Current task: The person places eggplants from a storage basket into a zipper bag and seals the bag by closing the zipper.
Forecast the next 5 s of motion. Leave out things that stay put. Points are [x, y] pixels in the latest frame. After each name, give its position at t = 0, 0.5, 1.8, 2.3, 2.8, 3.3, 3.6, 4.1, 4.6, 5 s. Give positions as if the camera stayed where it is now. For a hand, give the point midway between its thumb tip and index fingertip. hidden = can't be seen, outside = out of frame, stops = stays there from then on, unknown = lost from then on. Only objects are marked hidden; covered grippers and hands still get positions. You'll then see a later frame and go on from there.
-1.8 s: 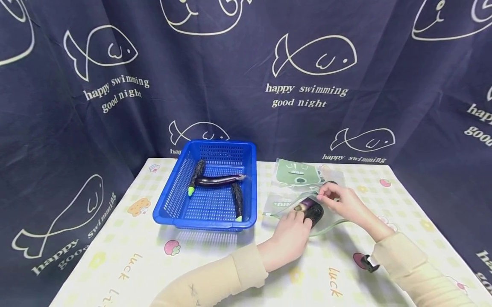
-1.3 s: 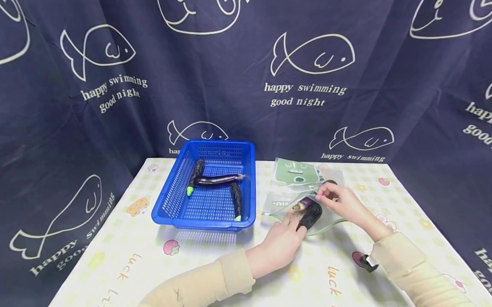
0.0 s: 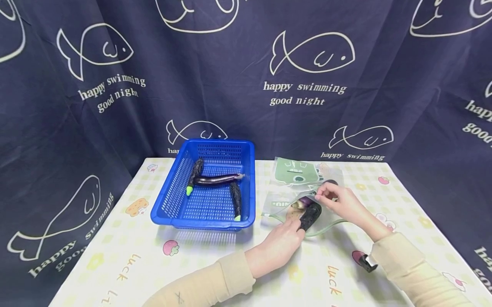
short dark eggplant with green stem: [310, 217] [312, 215] [316, 209] stops
left hand: [303, 238] [307, 235] [314, 228] [316, 228] [316, 224] [316, 223] [318, 224] [318, 229] [317, 217] [313, 207]

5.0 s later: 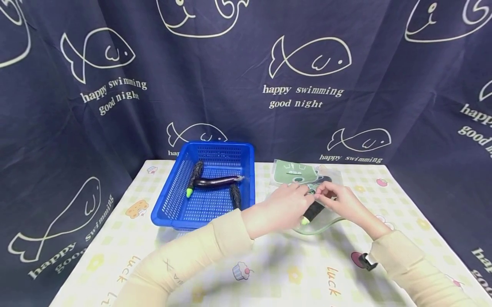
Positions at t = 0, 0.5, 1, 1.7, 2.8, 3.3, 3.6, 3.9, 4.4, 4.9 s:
left hand: [312, 208] [299, 202] [282, 191] [254, 182] [228, 180] [223, 182] stops

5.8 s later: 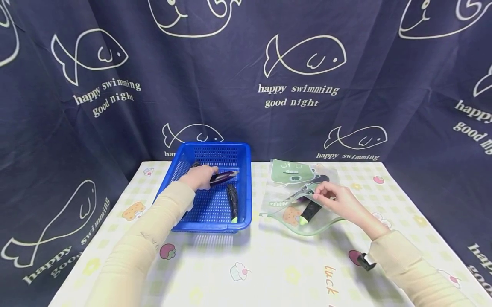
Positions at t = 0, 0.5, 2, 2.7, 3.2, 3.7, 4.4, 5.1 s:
long glossy purple eggplant: [215, 179] [216, 178] [221, 173] [225, 175] [231, 182] [240, 190] [260, 204] [276, 209]
left hand: [218, 181] [219, 179] [226, 173] [230, 176] [238, 183] [245, 193] [261, 207] [276, 213]

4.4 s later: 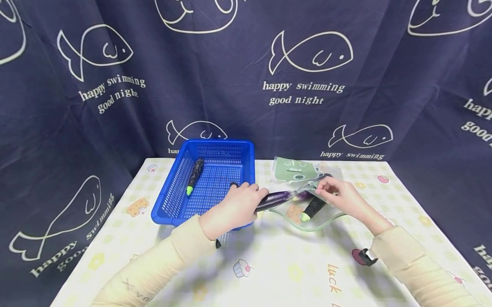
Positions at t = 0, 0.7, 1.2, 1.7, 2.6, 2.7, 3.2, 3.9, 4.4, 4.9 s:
long glossy purple eggplant: [264, 202] [280, 207] [292, 210] [300, 215] [308, 216] [308, 216] [313, 216] stops
left hand: [265, 206] [280, 211] [291, 215] [298, 219] [308, 223] [308, 224] stops

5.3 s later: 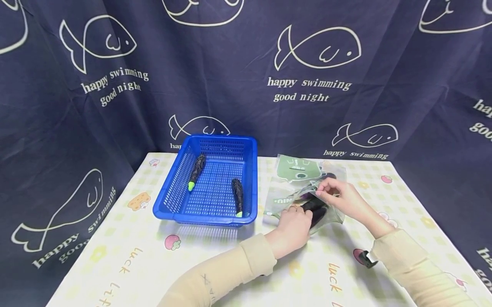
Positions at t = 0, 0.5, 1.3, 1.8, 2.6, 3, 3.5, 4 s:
left hand: [313, 227] [309, 234] [300, 240] [301, 241] [306, 239] [309, 236] [314, 232] [320, 229]

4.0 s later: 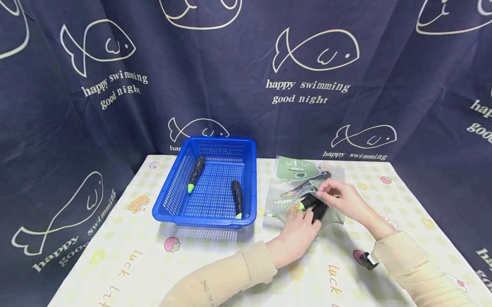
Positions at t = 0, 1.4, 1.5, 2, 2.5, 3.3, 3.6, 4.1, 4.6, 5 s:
left hand: [319, 230] [325, 222] [325, 222] [325, 220] [325, 220] [322, 226] [320, 225] [313, 220] [302, 202] [289, 183]

